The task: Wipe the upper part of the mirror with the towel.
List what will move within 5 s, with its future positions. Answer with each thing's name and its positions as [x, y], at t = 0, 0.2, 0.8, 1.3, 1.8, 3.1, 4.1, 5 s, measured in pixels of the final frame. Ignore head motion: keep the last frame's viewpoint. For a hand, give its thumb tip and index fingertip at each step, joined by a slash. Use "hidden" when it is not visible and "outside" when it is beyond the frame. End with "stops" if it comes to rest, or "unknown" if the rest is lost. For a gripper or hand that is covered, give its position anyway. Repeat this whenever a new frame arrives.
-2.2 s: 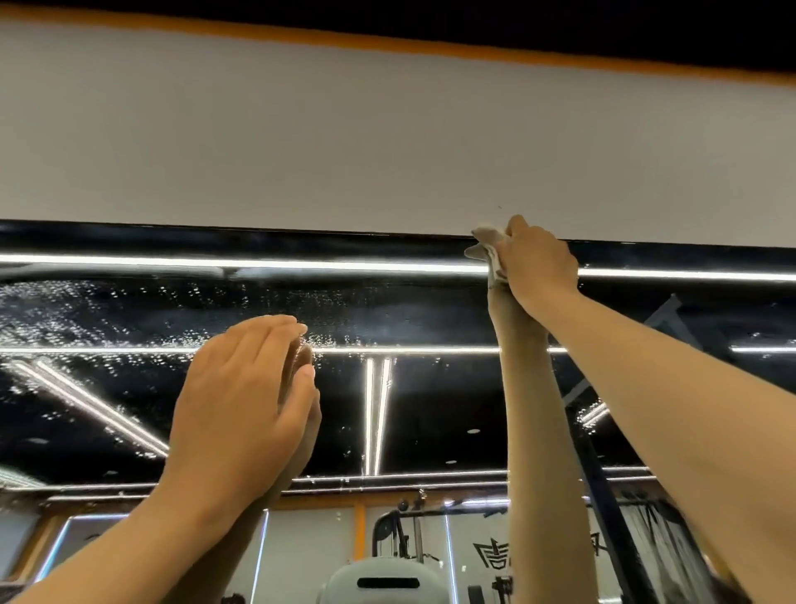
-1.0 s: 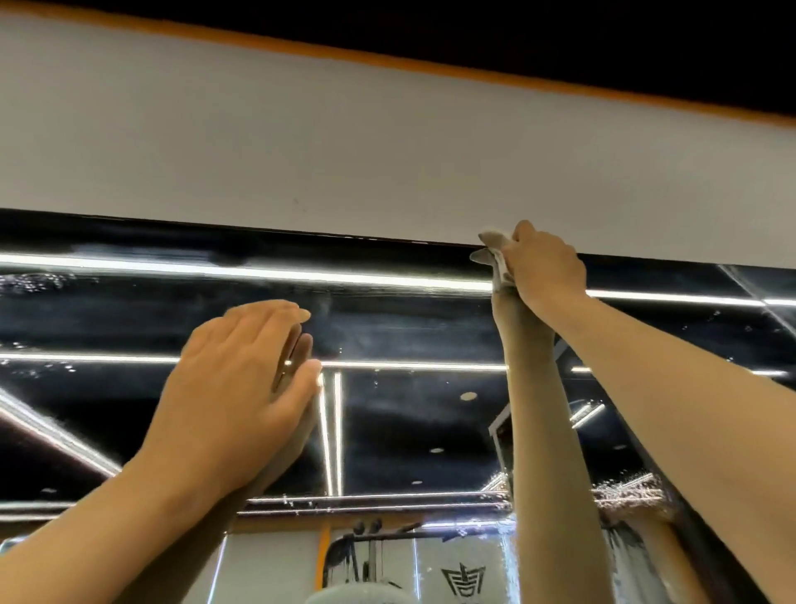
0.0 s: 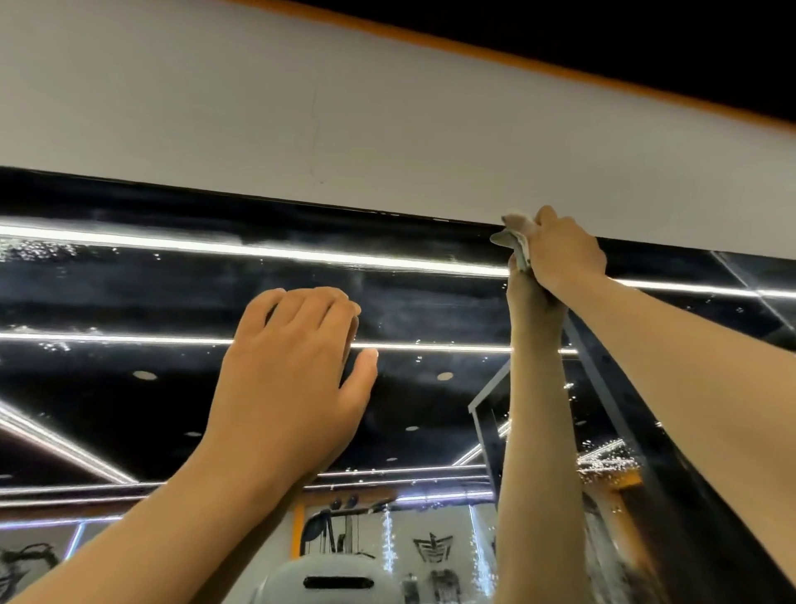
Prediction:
white towel: [524, 235] [522, 235] [585, 242] [663, 254] [700, 257] [565, 272] [385, 256] [355, 255]
left hand: [365, 351]/[349, 332] [362, 349]/[348, 335] [590, 349]/[553, 321] [671, 371]/[627, 350] [670, 370]/[624, 351] [489, 359]/[438, 313] [322, 401]/[312, 346] [187, 357]/[194, 308]
right hand: [527, 234]/[540, 229] [522, 226]/[539, 229] [591, 233]/[601, 235] [669, 241]/[677, 246] [713, 246]/[714, 253] [579, 270]/[579, 253] [398, 262]/[405, 241] [364, 263]/[375, 237]

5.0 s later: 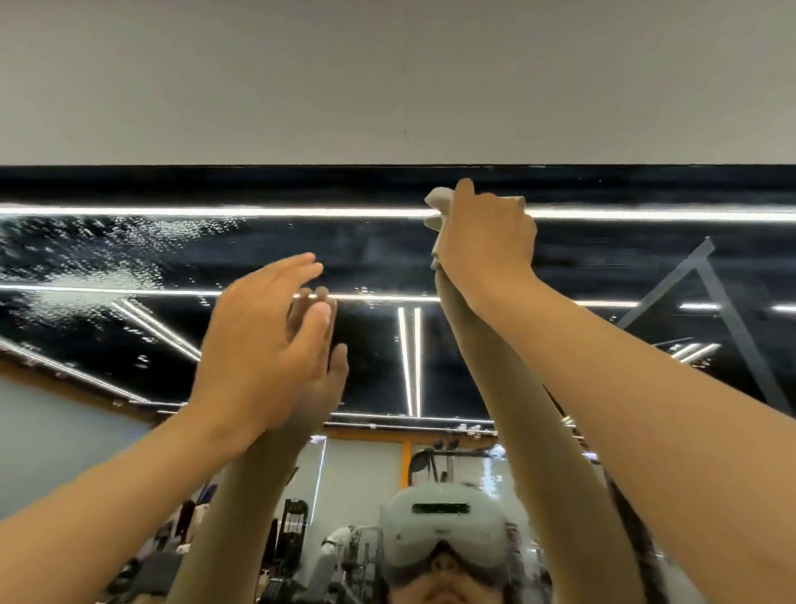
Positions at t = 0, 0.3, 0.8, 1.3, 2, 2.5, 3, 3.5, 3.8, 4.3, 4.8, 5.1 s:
white towel: [448, 212] [368, 205] [312, 207] [277, 209] [215, 207] [150, 202] [123, 203] [82, 209] [23, 206] outside outside outside
left hand: [324, 300]/[323, 264] [188, 325]/[206, 288] [165, 345]/[192, 312] [166, 341]/[193, 310] [2, 316]/[30, 273] outside outside outside outside outside outside outside
right hand: [457, 219]/[467, 192] [374, 211]/[386, 188] [315, 211]/[331, 191] [281, 213]/[293, 193] [214, 208]/[223, 196] [146, 201]/[163, 196] [125, 196]/[135, 203] [79, 205]/[93, 193] [16, 203]/[35, 198] outside outside outside

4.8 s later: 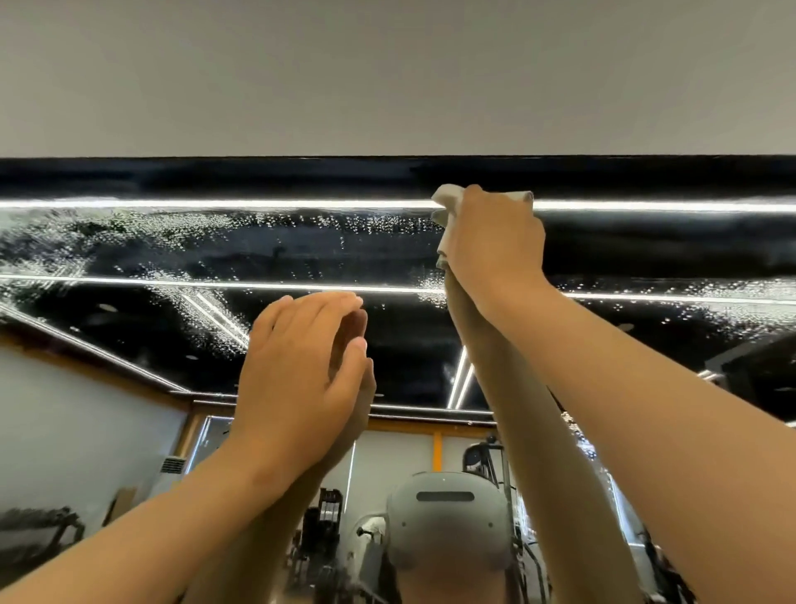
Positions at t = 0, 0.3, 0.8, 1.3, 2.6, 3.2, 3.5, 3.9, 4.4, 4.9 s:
white towel: [455, 210] [428, 211] [259, 210] [210, 207] [86, 201] [72, 201] [53, 200] [5, 199] outside outside
left hand: [358, 336]/[362, 305] [282, 330]/[288, 294] [75, 349]/[112, 315] [53, 349]/[99, 319] outside outside outside outside outside outside
right hand: [465, 214]/[464, 196] [438, 214]/[436, 200] [268, 215]/[273, 217] [208, 217]/[222, 199] [83, 212]/[90, 193] [69, 210]/[86, 203] [46, 202]/[59, 188] outside/[18, 198] outside outside

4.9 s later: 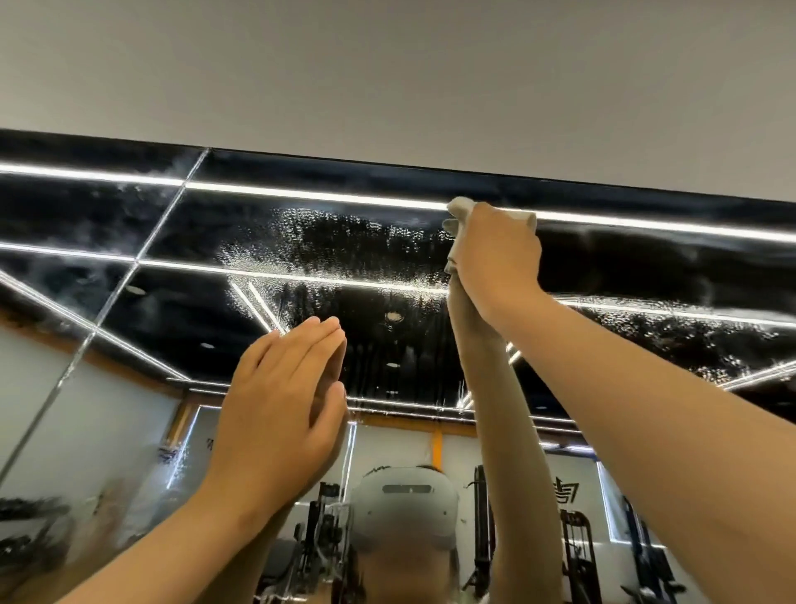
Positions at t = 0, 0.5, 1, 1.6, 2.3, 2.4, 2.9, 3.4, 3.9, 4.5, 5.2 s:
white towel: [466, 220] [374, 212] [286, 200] [205, 205] [163, 224] [158, 228] [158, 247] [188, 252] [226, 251] [296, 257] [354, 258]
left hand: [340, 382]/[346, 333] [296, 359]/[309, 314] [96, 334]/[118, 290] [77, 344]/[103, 298] [84, 343]/[104, 298] [87, 344]/[102, 298] [74, 340]/[100, 295] [70, 340]/[98, 295] [77, 343]/[98, 296] [74, 342]/[97, 295] [222, 360]/[239, 310]
right hand: [472, 227]/[465, 219] [381, 218]/[387, 202] [290, 204]/[300, 202] [205, 207]/[222, 202] [161, 223]/[172, 199] [155, 228]/[172, 203] [158, 247]/[174, 218] [196, 254]/[211, 230] [233, 254]/[245, 232] [299, 259]/[315, 243] [360, 258]/[372, 244]

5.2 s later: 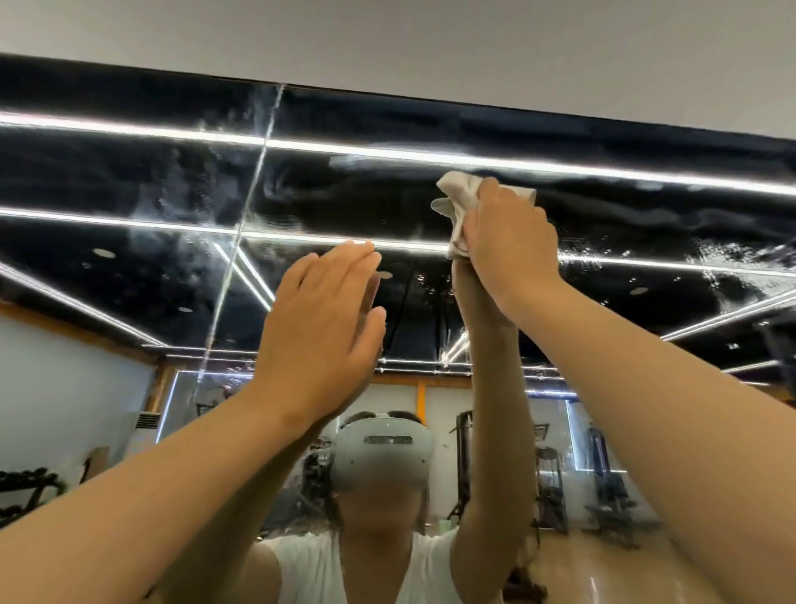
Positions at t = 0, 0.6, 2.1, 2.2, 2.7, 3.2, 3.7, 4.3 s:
white towel: [470, 204] [552, 207] [733, 233] [744, 234] [784, 240] outside outside outside
left hand: [378, 306]/[372, 258] [518, 310]/[495, 261] [686, 356]/[647, 308] [689, 355]/[647, 308] [689, 355]/[646, 306] outside outside outside
right hand: [481, 204]/[487, 189] [560, 213]/[566, 187] [742, 240]/[743, 219] [754, 241]/[754, 223] [791, 248]/[795, 230] outside outside outside

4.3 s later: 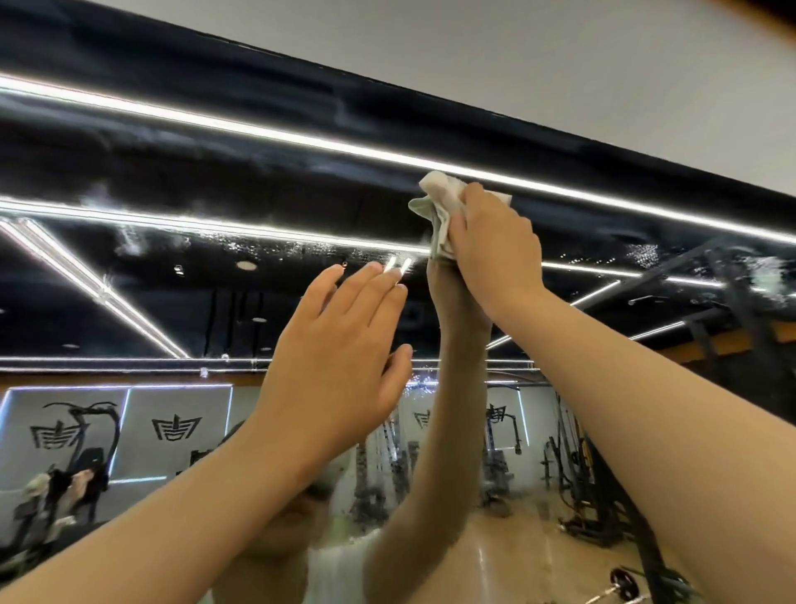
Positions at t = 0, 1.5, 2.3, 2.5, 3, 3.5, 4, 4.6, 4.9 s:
white towel: [450, 205] [622, 234] [654, 241] [661, 242] [711, 251] [746, 259] [755, 259] [774, 260] [780, 262]
left hand: [403, 339]/[388, 292] [652, 337]/[614, 300] [641, 354]/[604, 313] [642, 353]/[605, 312] [722, 324]/[680, 297] [768, 339]/[725, 312] [774, 341]/[734, 311] [764, 351]/[738, 325] [772, 348]/[735, 325]
right hand: [452, 209]/[462, 198] [629, 243]/[629, 219] [664, 249]/[662, 233] [670, 251]/[667, 237] [721, 258]/[717, 245] [756, 268]/[751, 252] [762, 270]/[762, 247] [781, 270]/[779, 250] [787, 273]/[785, 247]

